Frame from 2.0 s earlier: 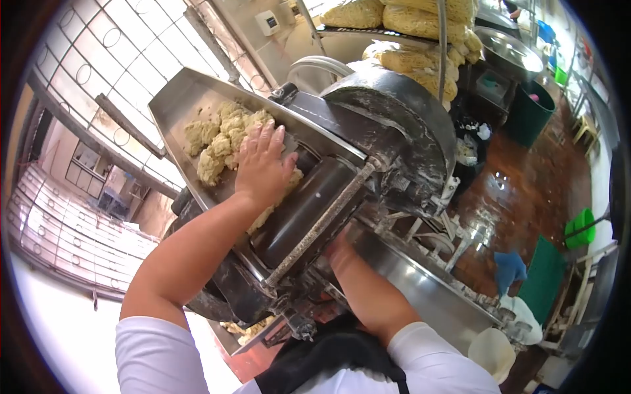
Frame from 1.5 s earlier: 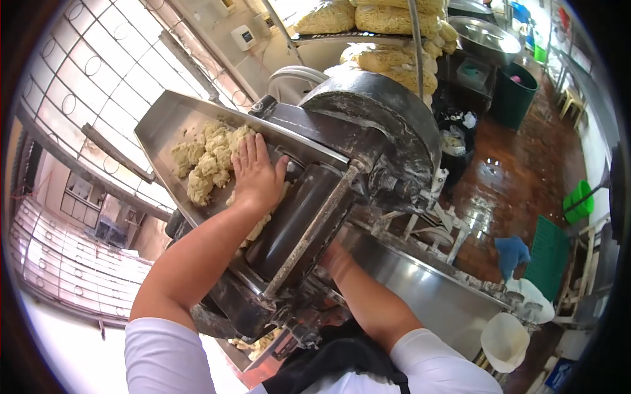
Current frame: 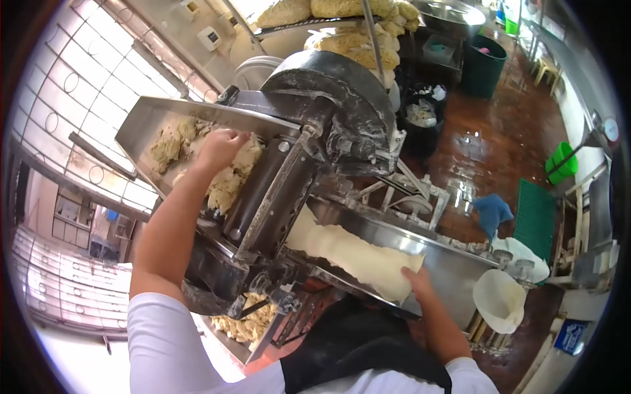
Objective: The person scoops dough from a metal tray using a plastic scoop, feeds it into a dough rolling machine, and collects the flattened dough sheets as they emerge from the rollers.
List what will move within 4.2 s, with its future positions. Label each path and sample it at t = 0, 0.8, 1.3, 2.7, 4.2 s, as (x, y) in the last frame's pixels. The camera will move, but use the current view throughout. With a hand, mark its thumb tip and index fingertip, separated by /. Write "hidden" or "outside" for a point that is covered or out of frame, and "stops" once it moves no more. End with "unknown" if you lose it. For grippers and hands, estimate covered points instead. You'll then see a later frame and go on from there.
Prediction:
flattened dough sheet: (355, 256) (328, 247) hidden hidden (351, 248)
batch of crumbly dough: (222, 169) (199, 161) (221, 171) (243, 194) (234, 180)
left hand: (249, 135)/(239, 142) (249, 138)/(245, 149) (211, 147)/(208, 165) (167, 113)/(164, 117) (249, 143)/(239, 160)
right hand: (403, 270)/(404, 267) (316, 190)/(300, 199) unknown

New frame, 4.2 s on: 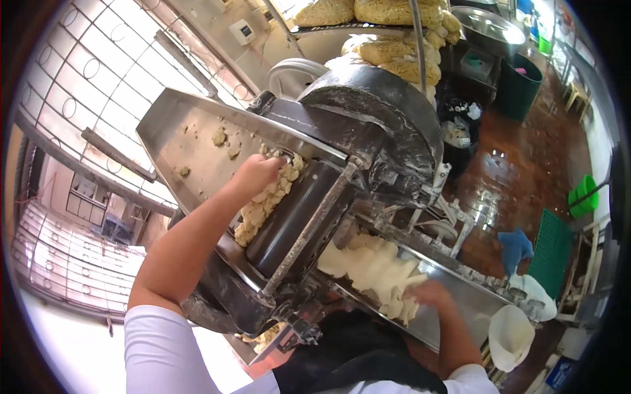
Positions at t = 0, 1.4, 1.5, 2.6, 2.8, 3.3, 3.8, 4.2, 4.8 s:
white plastic scoop: (510, 337) (510, 337) (510, 337) (510, 337) (510, 337) (510, 337) (510, 337) (510, 338) (479, 353)
flattened dough sheet: (375, 272) (355, 255) (357, 258) (384, 273) (384, 273) (387, 275) (429, 303) (424, 307) (424, 307)
left hand: (284, 162)/(272, 179) (234, 127)/(231, 129) (262, 148)/(258, 152) (219, 330)/(225, 332) (278, 363)/(281, 365) (281, 334)/(281, 336) (306, 335)/(306, 338) (311, 335)/(315, 334) (292, 346)/(293, 347)
right hand: (403, 288)/(408, 294) (346, 239)/(341, 235) (358, 245)/(350, 242) (404, 285)/(417, 282) (402, 286)/(412, 284) (407, 290)/(409, 284) (471, 327)/(482, 319) (523, 355)/(532, 344) (489, 374)/(490, 367)

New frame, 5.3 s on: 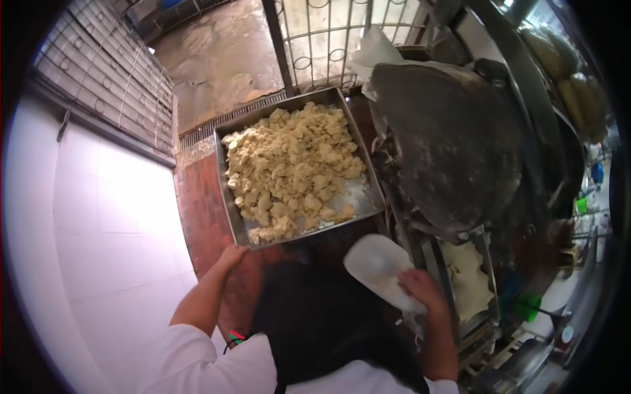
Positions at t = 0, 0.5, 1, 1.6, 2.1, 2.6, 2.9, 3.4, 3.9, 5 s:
white plastic scoop: (383, 270) (367, 190) (333, 196) (339, 196) (333, 192) (337, 192) (334, 192) (322, 193) (316, 189) (598, 138)
batch of crumbly dough: hidden hidden hidden hidden (317, 177) (319, 177) (321, 176) (307, 160) (299, 139) hidden
left hand: (249, 246)/(247, 253) (281, 149)/(275, 147) (291, 139)/(282, 136) (327, 179)/(321, 182) (306, 165)/(294, 160) (317, 173)/(308, 170) (314, 166)/(314, 170) (244, 151)/(265, 152) (264, 99)/(290, 113) (544, 6)/(559, 52)
right hand: (400, 274)/(403, 287) (336, 192)/(350, 196) (324, 180)/(337, 190) (327, 181)/(338, 188) (319, 185)/(331, 190) (316, 184)/(329, 192) (319, 182)/(332, 192) (325, 174)/(332, 190) (322, 165)/(327, 188) unknown

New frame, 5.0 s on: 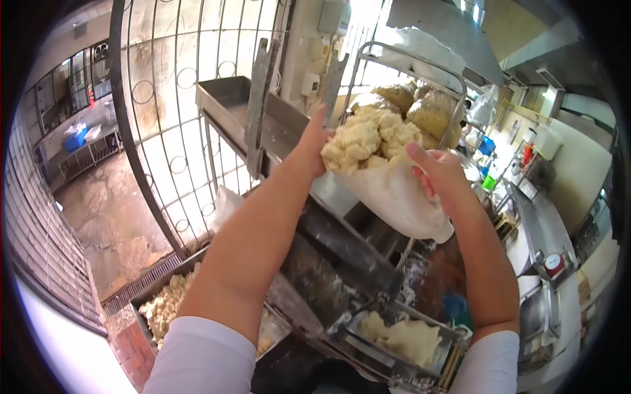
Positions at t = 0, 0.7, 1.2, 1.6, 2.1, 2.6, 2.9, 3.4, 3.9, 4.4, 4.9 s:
white plastic scoop: (394, 195) (371, 113) (376, 131) (388, 135) (401, 138) (192, 175) (162, 303) (251, 325) (221, 346) (231, 344) (236, 340)
batch of crumbly dough: (371, 140) (315, 160) (300, 157) (309, 160) (310, 166) stops
batch of crumbly dough: hidden hidden hidden hidden hidden hidden hidden hidden (208, 367) (218, 361) (228, 350)
left hand: (322, 107)/(352, 136) (304, 149)/(297, 146) (330, 166)/(322, 154) (321, 179)/(321, 169) (276, 151)/(264, 144) (156, 329)/(161, 335) (179, 369)/(186, 376) (188, 366)/(184, 370) (199, 368)/(201, 370) (214, 357)/(215, 354) (232, 358)/(225, 359)
right hand: (407, 145)/(414, 172) (331, 138)/(346, 122) (341, 149)/(356, 135) (365, 147)/(381, 140) (435, 117)/(432, 129) (145, 88)/(187, 103) (156, 323)/(171, 312) (246, 346)/(255, 337) (214, 361)/(227, 355) (226, 359)/(239, 354) (235, 355)/(244, 347)

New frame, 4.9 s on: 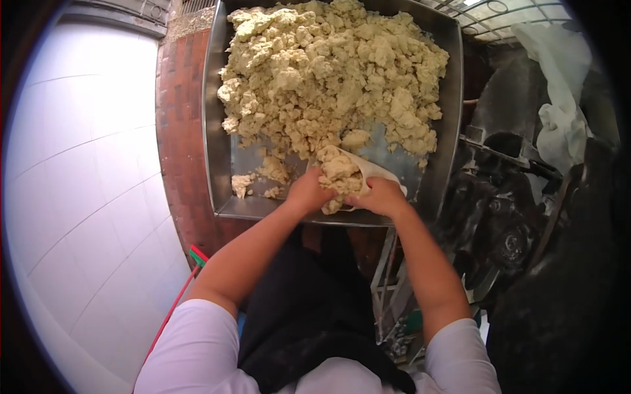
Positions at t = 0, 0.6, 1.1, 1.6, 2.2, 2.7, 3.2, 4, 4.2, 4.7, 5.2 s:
white plastic scoop: (369, 177) (369, 177) (371, 177) (372, 179) (368, 202) hidden hidden hidden hidden hidden hidden
batch of crumbly dough: (339, 175) (330, 182) (336, 182) (335, 182) (367, 208) hidden hidden hidden hidden hidden hidden
left hand: (334, 192)/(319, 177) (278, 160)/(272, 156) (318, 160)/(316, 154) (324, 162)/(322, 157) (250, 168)/(291, 162) unknown
right hand: (347, 203)/(365, 192) (346, 208)/(366, 197) (347, 208)/(367, 196) (351, 198)/(369, 199) (412, 243)/(403, 255) unknown

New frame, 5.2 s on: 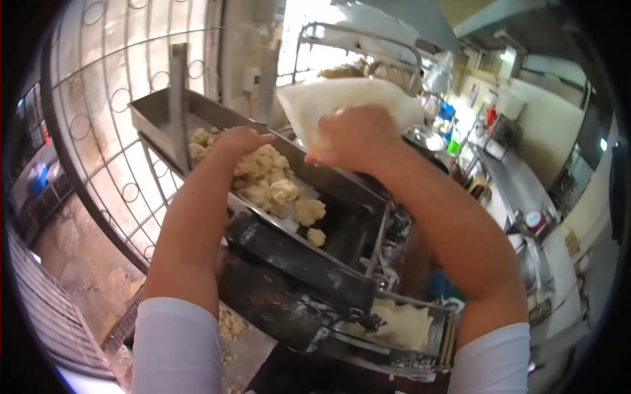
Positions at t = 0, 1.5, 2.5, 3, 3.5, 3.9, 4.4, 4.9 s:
white plastic scoop: (345, 110) (463, 330) (468, 334) stops
flattened dough sheet: hidden hidden hidden hidden (337, 281) (350, 284) (360, 299) (364, 296)
batch of crumbly dough: (261, 177) (317, 194) (318, 183) (312, 175) (285, 193) (311, 191) (320, 186) (320, 184)
left hand: (267, 141)/(249, 140) (306, 165)/(286, 170) (338, 206)/(326, 210) (337, 200)/(327, 205) (303, 179)/(277, 168) (341, 190)/(317, 188) (347, 188)/(328, 183) (349, 201)/(336, 206)
right hand: (319, 162)/(341, 140) (475, 297)/(476, 300) (355, 262)/(341, 271) (324, 239)/(313, 239) (338, 265)/(331, 266) (357, 279)/(350, 279) (381, 303)/(378, 304) (396, 291)/(395, 290)

